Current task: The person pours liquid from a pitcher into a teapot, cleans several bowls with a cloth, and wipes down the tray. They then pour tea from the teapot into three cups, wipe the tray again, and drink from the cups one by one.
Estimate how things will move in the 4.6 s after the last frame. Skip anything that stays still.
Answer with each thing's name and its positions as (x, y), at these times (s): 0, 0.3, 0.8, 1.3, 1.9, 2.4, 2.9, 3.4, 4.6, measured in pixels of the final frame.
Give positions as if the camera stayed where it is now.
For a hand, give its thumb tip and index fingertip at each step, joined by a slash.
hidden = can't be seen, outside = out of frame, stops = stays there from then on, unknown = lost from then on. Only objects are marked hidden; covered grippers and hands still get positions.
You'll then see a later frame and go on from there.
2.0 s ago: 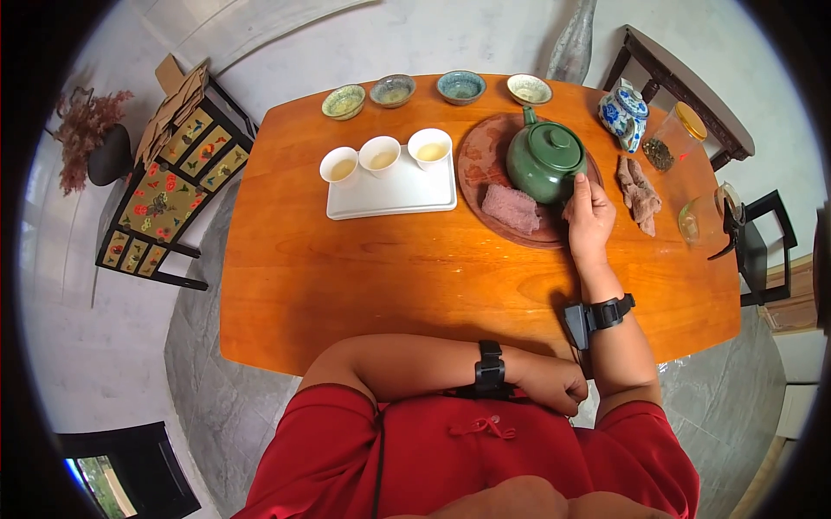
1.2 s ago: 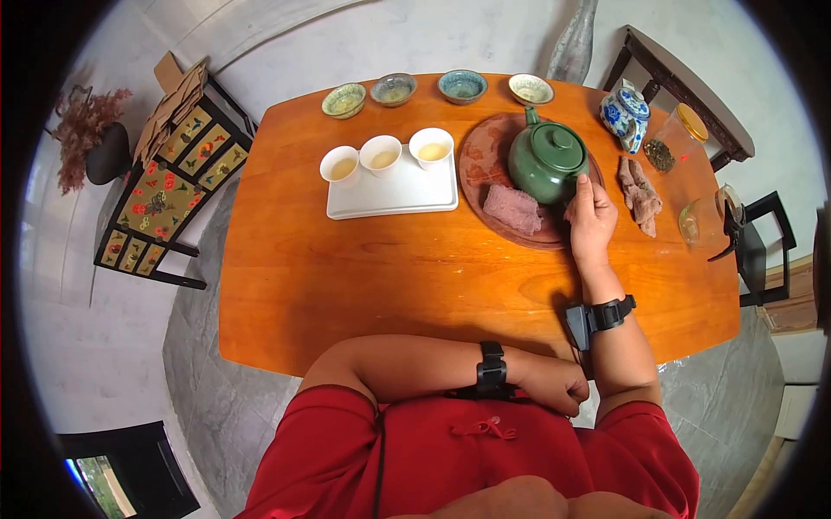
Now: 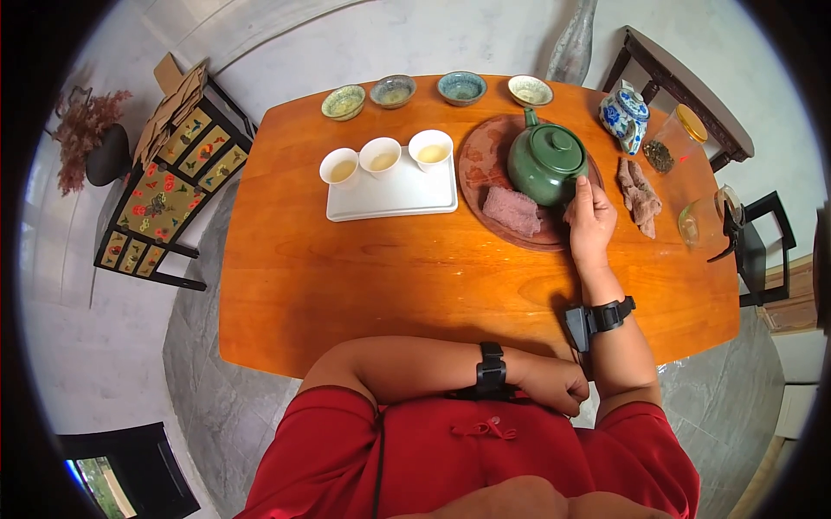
left hand: (574, 413)/(558, 405) (574, 413)/(558, 405) (574, 414)/(558, 406) (574, 413)/(559, 407) (573, 414)/(560, 407) (573, 414)/(561, 408) (575, 414)/(559, 406) (578, 415)/(558, 399) (601, 405)/(574, 395)

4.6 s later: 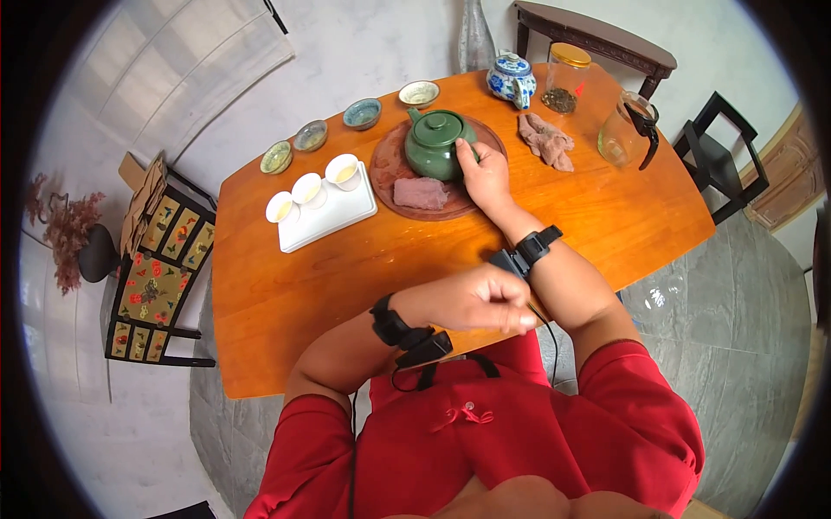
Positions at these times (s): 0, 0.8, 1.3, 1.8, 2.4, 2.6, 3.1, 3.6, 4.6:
green ceramic teapot: (439, 144) (434, 143) (436, 143) (430, 142) (423, 146) (422, 147) (424, 125) (426, 101) (359, 121)
left hand: (531, 322)/(498, 320) (505, 262)/(511, 208) (325, 463)/(343, 447) (285, 485)/(317, 483) (254, 473)/(283, 469) (250, 474)/(275, 469) (264, 480)/(283, 474) outside (272, 368)/(281, 291)
right hand: (458, 143)/(460, 164) (458, 139)/(456, 163) (460, 143)/(466, 167) (461, 141)/(466, 167) (450, 140)/(461, 165) (452, 137)/(459, 161) (453, 108)/(463, 129) (446, 79)/(452, 96) (379, 96)/(390, 112)

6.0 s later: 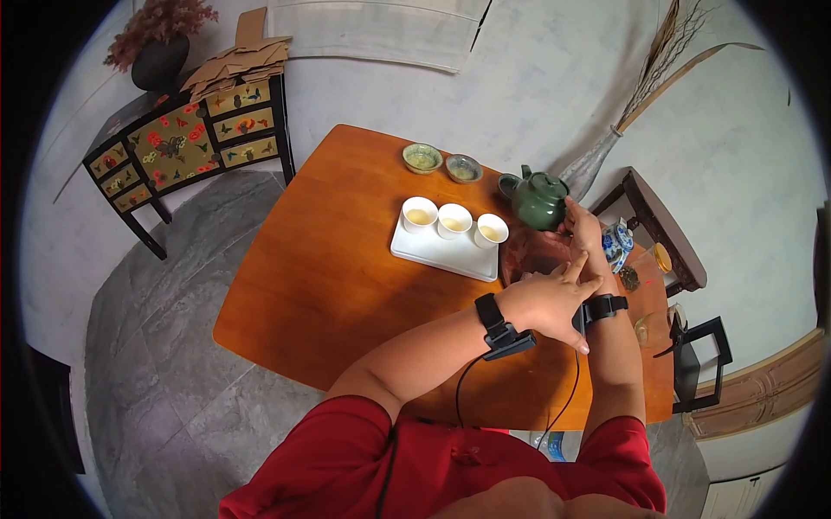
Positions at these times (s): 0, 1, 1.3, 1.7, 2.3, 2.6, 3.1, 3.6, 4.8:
green ceramic teapot: (540, 201) (479, 161) (478, 164) (557, 214) (544, 260) (541, 252) (514, 242) (495, 229) (567, 257)
left hand: (578, 351)/(594, 277) (566, 299)/(558, 228) (567, 309)/(560, 247) (589, 387)/(628, 327) (578, 409)/(618, 354) (579, 405)/(614, 350) (585, 384)/(599, 331) (586, 369)/(587, 320) (577, 394)/(595, 365)
right hand: (569, 196)/(566, 213) (511, 149)/(509, 167) (515, 156)/(510, 174) (603, 216)/(596, 235) (585, 254)/(588, 279) (585, 250)/(581, 270) (558, 233)/(564, 261) (539, 216)/(547, 245) (594, 265)/(589, 285)

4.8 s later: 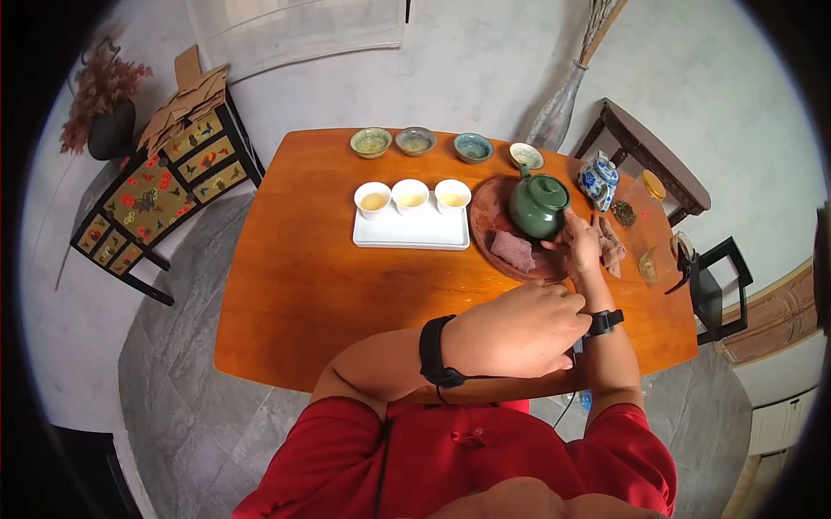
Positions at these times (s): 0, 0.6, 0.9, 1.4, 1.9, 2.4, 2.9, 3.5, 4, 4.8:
left hand: (563, 360)/(579, 324) (560, 413)/(567, 396) (568, 427)/(570, 422) (559, 413)/(571, 413) (567, 401)/(592, 371) (569, 400)/(593, 374) (565, 405)/(588, 391) (569, 399)/(592, 371) (570, 398)/(590, 374) (569, 400)/(594, 368)

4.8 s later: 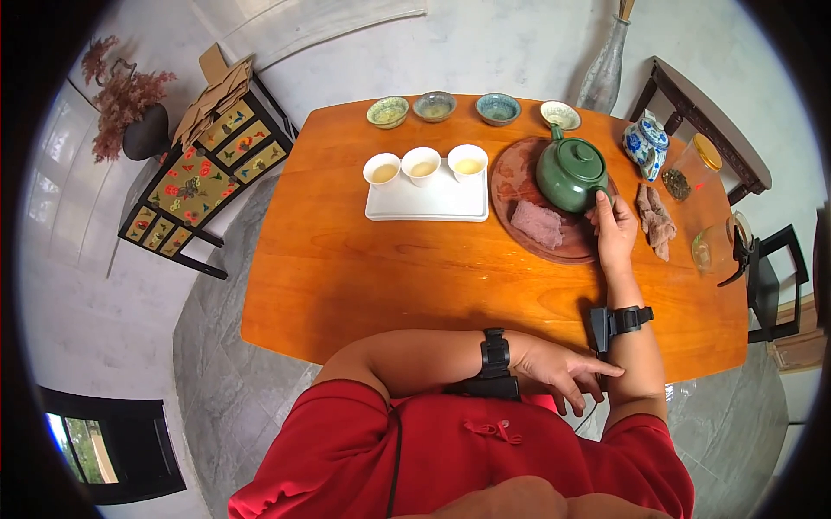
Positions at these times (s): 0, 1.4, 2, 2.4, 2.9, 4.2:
left hand: (580, 406)/(619, 370) (581, 404)/(613, 382) (581, 404)/(614, 383) (580, 405)/(614, 384) (580, 405)/(613, 387) (583, 405)/(608, 393)

